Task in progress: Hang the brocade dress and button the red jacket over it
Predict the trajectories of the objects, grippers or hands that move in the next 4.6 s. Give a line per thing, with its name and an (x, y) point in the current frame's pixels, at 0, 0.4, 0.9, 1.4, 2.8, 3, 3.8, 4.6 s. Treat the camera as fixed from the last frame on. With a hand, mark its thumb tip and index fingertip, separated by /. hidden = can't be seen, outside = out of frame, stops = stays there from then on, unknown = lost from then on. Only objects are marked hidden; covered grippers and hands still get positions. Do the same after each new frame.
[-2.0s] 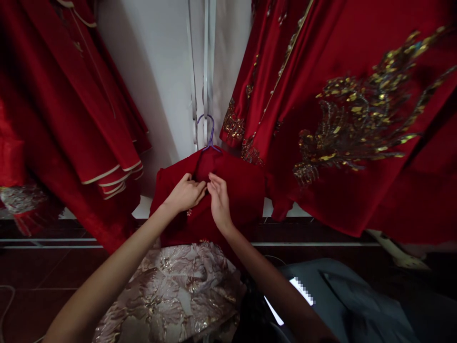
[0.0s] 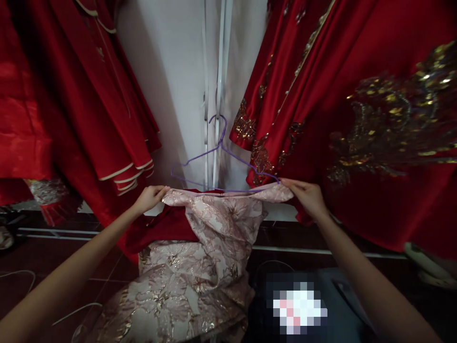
red jacket with ornate buttons: (168, 226) (168, 226) (168, 226) (168, 226) (168, 226) (168, 226) (176, 221) (160, 209)
left hand: (171, 191)/(168, 198) (218, 193)/(219, 192) (220, 198)/(224, 196) (223, 203)/(225, 202) unknown
right hand: (286, 185)/(281, 181) (260, 196)/(253, 195) (294, 176)/(292, 176) (276, 167)/(272, 164) (265, 163)/(271, 166) (265, 164)/(271, 166) (259, 168)/(265, 172) (260, 166)/(266, 172)

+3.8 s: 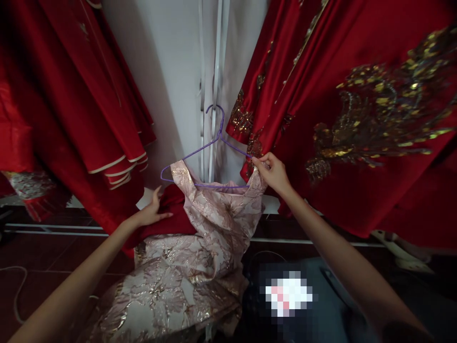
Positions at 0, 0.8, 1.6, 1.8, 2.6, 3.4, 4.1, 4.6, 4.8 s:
red jacket with ornate buttons: (170, 214) (155, 202) (179, 191) (174, 191) (179, 183) (208, 173) (216, 173) (221, 169) (219, 176)
left hand: (172, 208)/(162, 185) (156, 163)/(151, 166) (192, 153)/(188, 161) (187, 154)/(182, 161) unknown
right hand: (254, 161)/(260, 165) (255, 159)/(261, 165) (236, 173)/(243, 182) (218, 183)/(222, 186) (235, 158)/(231, 148) (297, 186)/(281, 173) (251, 166)/(250, 170) (231, 184)/(235, 181) (234, 184)/(233, 183)

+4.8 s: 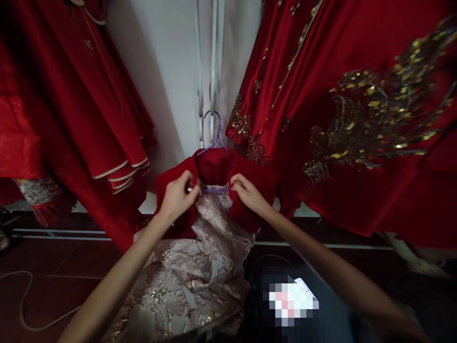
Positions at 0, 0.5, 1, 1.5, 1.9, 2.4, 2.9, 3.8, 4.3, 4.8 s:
red jacket with ornate buttons: (214, 181) (211, 185) (206, 189) (205, 191) (205, 192) (206, 192) (205, 188) (207, 191) stops
left hand: (197, 186)/(196, 186) (208, 197)/(202, 191) (205, 201)/(204, 197) (206, 201)/(206, 196) (208, 203)/(208, 199) (210, 206)/(210, 201) (204, 202)/(205, 199) (213, 203)/(215, 201) (215, 196)/(217, 197) (216, 213)/(216, 194)
right hand: (232, 187)/(232, 186) (217, 197)/(216, 191) (212, 197)/(212, 192) (214, 198)/(212, 192) (215, 201)/(212, 194) (216, 200)/(214, 194) (208, 196)/(206, 191) (216, 199)/(213, 187) (219, 197)/(217, 183) (252, 208)/(251, 208)

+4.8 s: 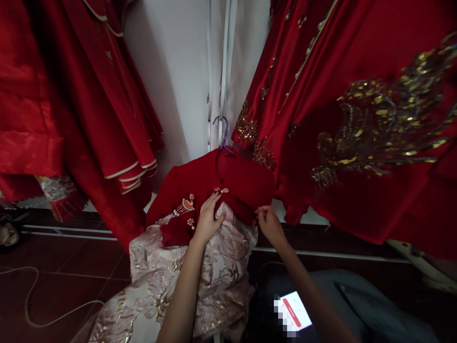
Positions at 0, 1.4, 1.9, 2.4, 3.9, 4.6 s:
red jacket with ornate buttons: (216, 192) (218, 202) (218, 201) stops
left hand: (222, 215)/(222, 197) (208, 205)/(213, 213) (197, 212)/(203, 215) (203, 214)/(209, 216) (194, 205)/(190, 200) (194, 204)/(192, 202)
right hand: (258, 211)/(257, 211) (222, 217)/(219, 212) (208, 212)/(210, 207) (210, 213)/(210, 212) (199, 200)/(198, 196) (200, 198)/(198, 194)

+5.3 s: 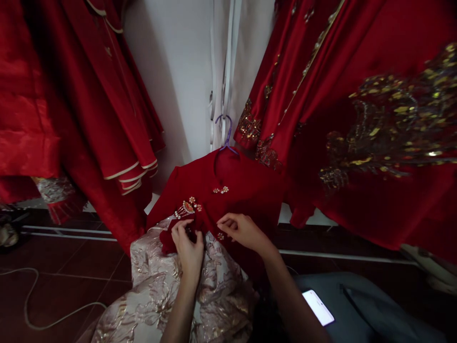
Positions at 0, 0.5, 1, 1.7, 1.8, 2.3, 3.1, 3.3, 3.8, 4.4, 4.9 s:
left hand: (196, 230)/(191, 221) (180, 236)/(182, 229) (206, 225)/(207, 219) (203, 228)/(201, 222) (204, 229)/(202, 222) (205, 231)/(203, 222) (205, 231)/(203, 224) (201, 228)/(196, 220) (207, 232)/(206, 229) (207, 231)/(203, 227) (201, 214)/(203, 218)
right hand: (221, 227)/(218, 226) (226, 238)/(230, 235) (220, 217)/(225, 215) (211, 223)/(212, 223) (210, 224)/(211, 223) (209, 226)/(210, 224) (211, 226)/(211, 225) (211, 230)/(212, 227) (216, 231)/(216, 228) (215, 229)/(213, 224) (217, 231)/(216, 227)

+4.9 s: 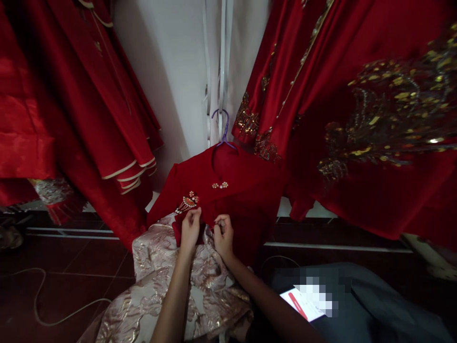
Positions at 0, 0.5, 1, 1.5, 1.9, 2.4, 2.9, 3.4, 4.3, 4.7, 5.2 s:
red jacket with ornate buttons: (219, 200) (220, 200) (219, 200) (222, 200) (222, 200) (223, 203) (216, 173) (183, 208) (180, 214) stops
pink and gold brocade dress: (194, 288) (194, 288) (194, 288) (194, 288) (194, 288) (194, 288) (194, 288) (204, 269) (203, 258) (202, 262) (206, 262)
left hand: (200, 211)/(203, 215) (194, 200)/(197, 196) (196, 202)/(197, 198) (221, 192)/(221, 184) (225, 186)/(225, 183) (222, 189)/(224, 185) (184, 171)/(183, 169) unknown
right hand: (217, 227)/(216, 222) (216, 228)/(215, 223) (215, 227)/(214, 223) (215, 227)/(214, 223) (215, 228)/(214, 223) (227, 185)/(229, 175) (244, 172)/(254, 169) (267, 176)/(264, 178) (279, 184)/(280, 167) (277, 196)/(273, 197) (286, 172)/(284, 172)

